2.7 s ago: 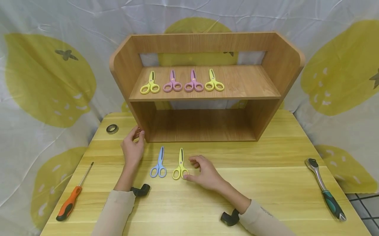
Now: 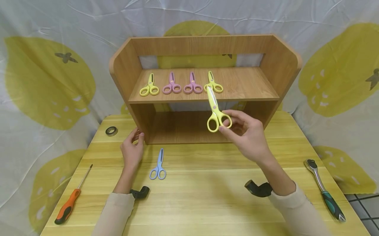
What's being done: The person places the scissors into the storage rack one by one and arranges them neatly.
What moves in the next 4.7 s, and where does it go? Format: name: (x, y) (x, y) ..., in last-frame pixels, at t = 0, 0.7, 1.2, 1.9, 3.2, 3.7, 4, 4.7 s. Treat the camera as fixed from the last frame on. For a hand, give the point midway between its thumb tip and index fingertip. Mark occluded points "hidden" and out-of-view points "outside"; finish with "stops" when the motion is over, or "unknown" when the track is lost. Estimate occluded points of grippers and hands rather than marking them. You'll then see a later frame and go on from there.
yellow scissors: (216, 112) (237, 79) (231, 83) stops
right hand: (217, 122) (236, 84) (230, 88) (235, 85) (171, 167) (161, 171) (158, 173) (158, 172)

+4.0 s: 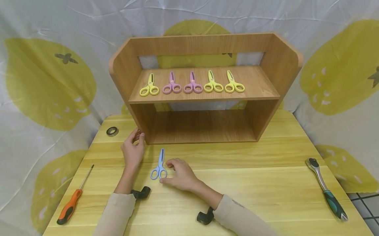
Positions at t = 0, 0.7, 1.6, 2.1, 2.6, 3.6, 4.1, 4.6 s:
blue scissors: (160, 167) (161, 165) (170, 162) (177, 159) (201, 132) (254, 78) (252, 83) (252, 83)
right hand: (158, 173) (158, 172) (167, 168) (178, 164) (204, 142) (254, 81) stops

